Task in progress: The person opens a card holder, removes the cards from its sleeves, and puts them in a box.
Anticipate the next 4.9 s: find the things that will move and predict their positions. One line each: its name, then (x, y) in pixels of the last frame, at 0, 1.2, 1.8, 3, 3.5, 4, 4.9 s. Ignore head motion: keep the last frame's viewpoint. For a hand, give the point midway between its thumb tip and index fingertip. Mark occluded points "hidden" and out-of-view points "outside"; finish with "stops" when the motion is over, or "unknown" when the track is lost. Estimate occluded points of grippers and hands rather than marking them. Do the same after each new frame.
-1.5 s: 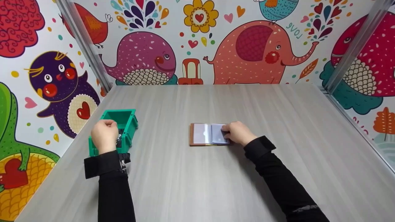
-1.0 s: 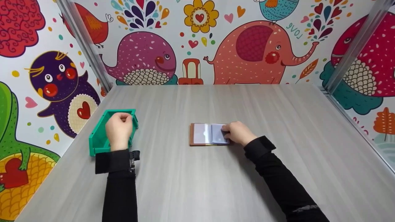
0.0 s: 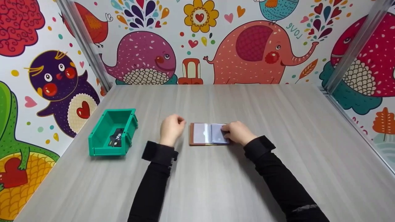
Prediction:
left hand: (183, 123) (195, 136) (195, 135) (195, 135) (195, 136) (195, 136) (200, 137)

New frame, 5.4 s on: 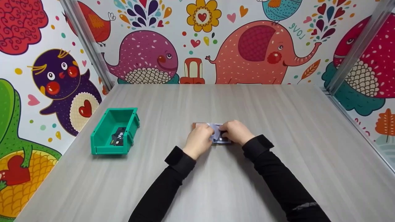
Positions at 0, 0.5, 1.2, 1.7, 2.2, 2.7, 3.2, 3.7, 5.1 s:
left hand: (210, 141) (214, 140) (211, 141) (205, 139) (201, 140) (197, 138) (195, 134) stops

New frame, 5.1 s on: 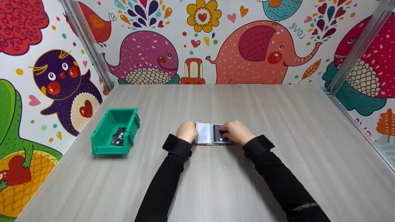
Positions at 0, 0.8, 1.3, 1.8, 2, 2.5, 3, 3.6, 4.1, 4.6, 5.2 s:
left hand: (194, 135) (194, 134) (194, 135) (194, 135) (194, 135) (194, 135) (194, 135) (201, 132) (208, 134) stops

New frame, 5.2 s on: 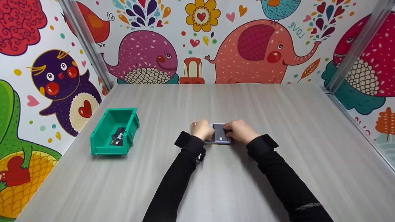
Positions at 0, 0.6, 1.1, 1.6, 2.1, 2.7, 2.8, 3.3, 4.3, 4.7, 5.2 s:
black chip card: (220, 133) (219, 132) (220, 132) (219, 132) (219, 132) (218, 132) (218, 132) (216, 132) (215, 132) (212, 132) (206, 132)
left hand: (210, 135) (210, 134) (210, 134) (211, 134) (211, 134) (210, 134) (210, 134) (208, 133) (209, 134) (207, 134) (200, 133)

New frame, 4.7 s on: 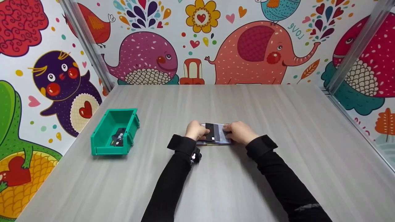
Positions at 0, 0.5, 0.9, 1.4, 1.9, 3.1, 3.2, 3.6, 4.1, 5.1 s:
black chip card: (212, 133) (206, 132) (198, 130) (190, 126) (157, 115) (110, 124) (110, 125) (115, 129) (118, 135) (118, 135)
left hand: (207, 134) (200, 134) (194, 132) (184, 128) (151, 117) (101, 126) (101, 126) (106, 127) (109, 126) (127, 116)

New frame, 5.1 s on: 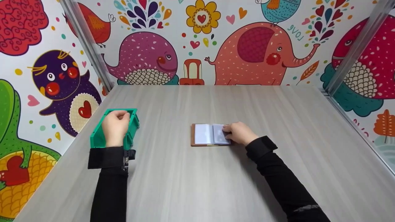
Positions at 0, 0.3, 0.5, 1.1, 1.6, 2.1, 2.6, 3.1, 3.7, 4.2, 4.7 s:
left hand: (127, 116) (140, 115) (152, 115) (183, 122) (198, 131) (198, 139) stops

